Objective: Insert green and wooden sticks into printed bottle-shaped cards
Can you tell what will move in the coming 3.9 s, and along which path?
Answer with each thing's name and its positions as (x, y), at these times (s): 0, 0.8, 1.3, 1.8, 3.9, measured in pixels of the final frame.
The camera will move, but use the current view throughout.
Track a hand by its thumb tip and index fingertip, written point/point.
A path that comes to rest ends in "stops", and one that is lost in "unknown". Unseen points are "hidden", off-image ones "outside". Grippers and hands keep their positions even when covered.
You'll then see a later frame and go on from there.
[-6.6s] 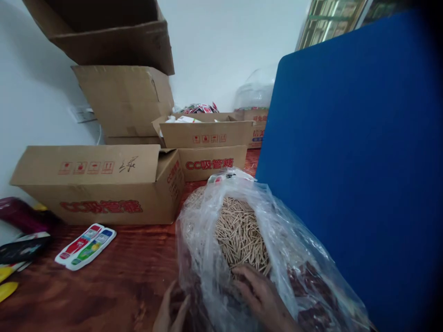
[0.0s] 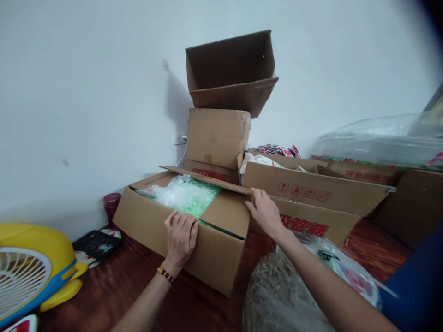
cardboard box of green sticks: (190, 221) (194, 218) (192, 222) (203, 218) (203, 225)
right hand: (250, 201)/(251, 190) (254, 170)/(256, 177) (245, 181)/(248, 179) (231, 185)/(227, 185) (231, 191)/(228, 185)

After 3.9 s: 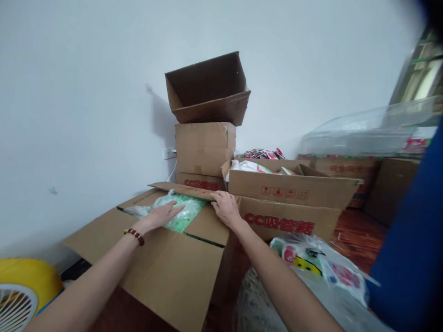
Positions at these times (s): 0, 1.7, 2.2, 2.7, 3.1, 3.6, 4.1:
cardboard box of green sticks: (176, 240) (230, 232) stops
right hand: (214, 202)/(212, 196) (290, 232)/(291, 224) (317, 195)/(324, 181) (304, 186)/(315, 179) (304, 185)/(316, 184) (305, 187)/(318, 186) (312, 200)/(317, 196)

